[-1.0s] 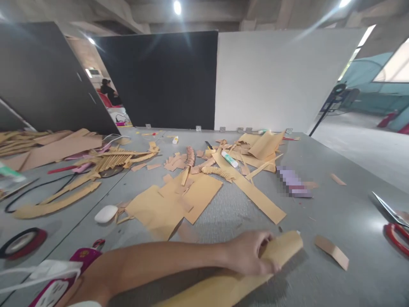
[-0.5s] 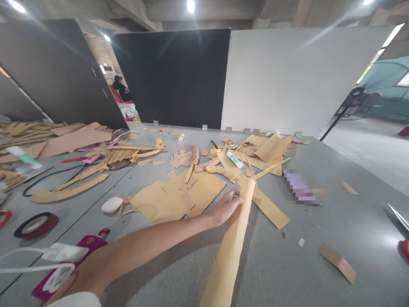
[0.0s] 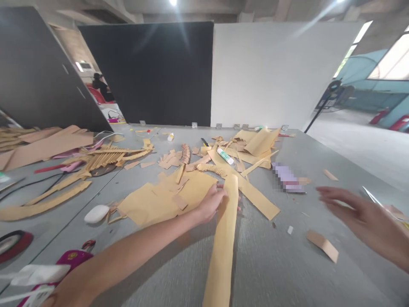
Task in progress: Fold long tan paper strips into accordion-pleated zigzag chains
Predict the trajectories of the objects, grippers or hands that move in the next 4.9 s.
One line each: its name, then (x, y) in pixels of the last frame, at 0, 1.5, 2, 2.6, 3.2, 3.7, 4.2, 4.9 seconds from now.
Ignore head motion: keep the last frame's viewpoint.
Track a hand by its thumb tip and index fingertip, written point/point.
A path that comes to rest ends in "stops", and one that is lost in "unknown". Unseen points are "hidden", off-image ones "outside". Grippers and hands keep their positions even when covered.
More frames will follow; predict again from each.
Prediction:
long tan paper strip: (224, 247) (231, 230) (231, 227) (229, 228) (230, 228) (230, 230) (230, 228) (226, 222)
left hand: (232, 193)/(230, 190) (231, 179)/(230, 185) (231, 180)/(227, 184) (229, 178)/(229, 178) (234, 181)/(232, 183) (232, 180)/(231, 186) (233, 179)/(232, 186) (239, 176)/(233, 186)

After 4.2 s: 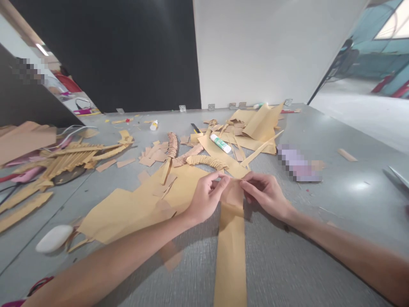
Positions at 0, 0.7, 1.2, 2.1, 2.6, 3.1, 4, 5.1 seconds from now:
long tan paper strip: (231, 247) (225, 250) (230, 250) (222, 247) (218, 249) (233, 248) (231, 249) (207, 240)
small brown cardboard square: (233, 194) (238, 189) (241, 193) (251, 176) hidden hidden hidden hidden
left hand: (231, 179)/(231, 186) (241, 176)/(232, 189) (246, 182)/(239, 198) (251, 186)/(244, 198) (244, 183)/(235, 198) (237, 174)/(228, 194) (243, 180)/(228, 199) (232, 181)/(220, 196)
right hand: (241, 182)/(241, 191) (248, 172)/(261, 192) (248, 178)/(245, 186) (259, 170)/(274, 186) (258, 190)/(247, 192) (251, 196)/(242, 193) (244, 182)/(251, 195) (238, 183)/(239, 183)

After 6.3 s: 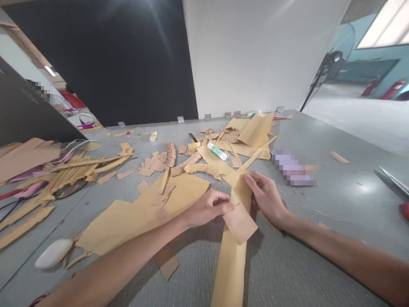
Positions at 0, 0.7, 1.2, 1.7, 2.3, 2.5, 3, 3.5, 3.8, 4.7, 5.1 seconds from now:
long tan paper strip: (233, 249) (212, 241) (212, 241) (218, 244) (220, 244) (222, 245) (220, 242) (221, 243) (221, 243) (224, 244) (218, 244)
small brown cardboard square: (240, 223) (246, 233) (239, 203) (230, 185) (233, 189) (234, 188) (239, 180) (232, 190) (233, 190) (233, 187) (234, 187)
left hand: (237, 206)/(229, 216) (222, 184)/(222, 192) (218, 184)/(219, 190) (228, 189)/(230, 185) (230, 193)/(232, 187) (231, 193)/(234, 189) (227, 187)/(229, 189) (228, 188)/(227, 195) (227, 188)/(230, 191) (226, 187)/(231, 185) (229, 190)/(233, 188)
right hand: (245, 176)/(245, 185) (241, 188)/(243, 189) (245, 203)/(250, 210) (233, 185)/(238, 181) (237, 181)/(240, 186) (237, 181)/(240, 186) (244, 189)/(241, 190) (237, 186)/(239, 170) (234, 192)/(233, 177) (239, 181)/(236, 186) (240, 182)/(236, 185)

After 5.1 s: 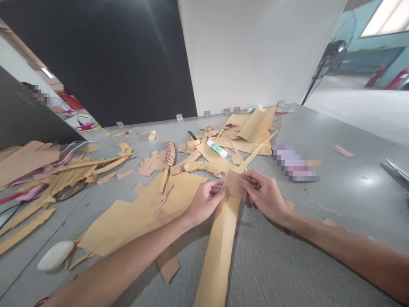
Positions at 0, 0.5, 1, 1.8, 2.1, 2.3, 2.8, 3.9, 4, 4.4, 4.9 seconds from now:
long tan paper strip: (220, 243) (217, 242) (220, 241) (219, 236) (218, 240) (221, 243) (224, 247) (241, 245) stops
left hand: (230, 188)/(233, 186) (230, 188)/(234, 187) (232, 189)/(235, 191) (219, 177)/(221, 185) (221, 177)/(225, 186) (226, 185)/(224, 180) (229, 188)/(227, 179) (230, 189)/(227, 195) (229, 187)/(226, 196) (229, 187)/(232, 187) (227, 186)/(232, 190)
right hand: (241, 179)/(237, 182) (238, 181)/(237, 183) (239, 178)/(237, 184) (249, 177)/(240, 168) (241, 189)/(237, 189) (240, 196)/(230, 199) (231, 190)/(228, 188) (233, 188)/(236, 190) (233, 188)/(236, 190) (233, 187)/(235, 191) (233, 187)/(234, 195)

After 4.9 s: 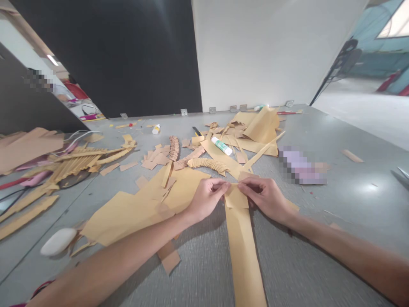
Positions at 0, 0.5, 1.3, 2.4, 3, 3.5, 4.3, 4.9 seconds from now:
left hand: (232, 184)/(237, 188) (235, 185)/(237, 191) (241, 192)/(231, 202) (234, 185)/(229, 193) (235, 187)/(231, 193) (238, 189)/(240, 187) (231, 181)/(233, 192) (231, 181)/(222, 196)
right hand: (239, 186)/(238, 194) (238, 187)/(235, 192) (238, 188)/(234, 191) (241, 183)/(250, 195) (240, 185)/(247, 195) (240, 186)/(239, 192) (244, 181)/(244, 190) (247, 176)/(249, 187)

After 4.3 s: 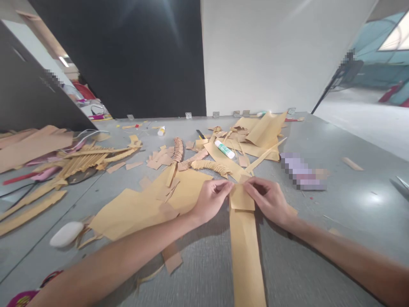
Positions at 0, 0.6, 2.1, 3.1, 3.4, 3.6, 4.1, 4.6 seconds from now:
long tan paper strip: (245, 247) (242, 245) (244, 242) (258, 242) (243, 244) (246, 247) (245, 245) (248, 250)
left hand: (234, 183)/(235, 193) (234, 183)/(224, 197) (233, 183)/(230, 190) (237, 190)/(240, 182) (238, 192)/(235, 175) (241, 197)/(238, 174) (230, 182)/(230, 192) (239, 189)/(238, 198)
right hand: (246, 184)/(246, 192) (249, 179)/(250, 189) (243, 184)/(242, 177) (245, 182)/(244, 174) (255, 183)/(245, 178) (250, 183)/(242, 173) (267, 168)/(257, 164) (247, 184)/(237, 177)

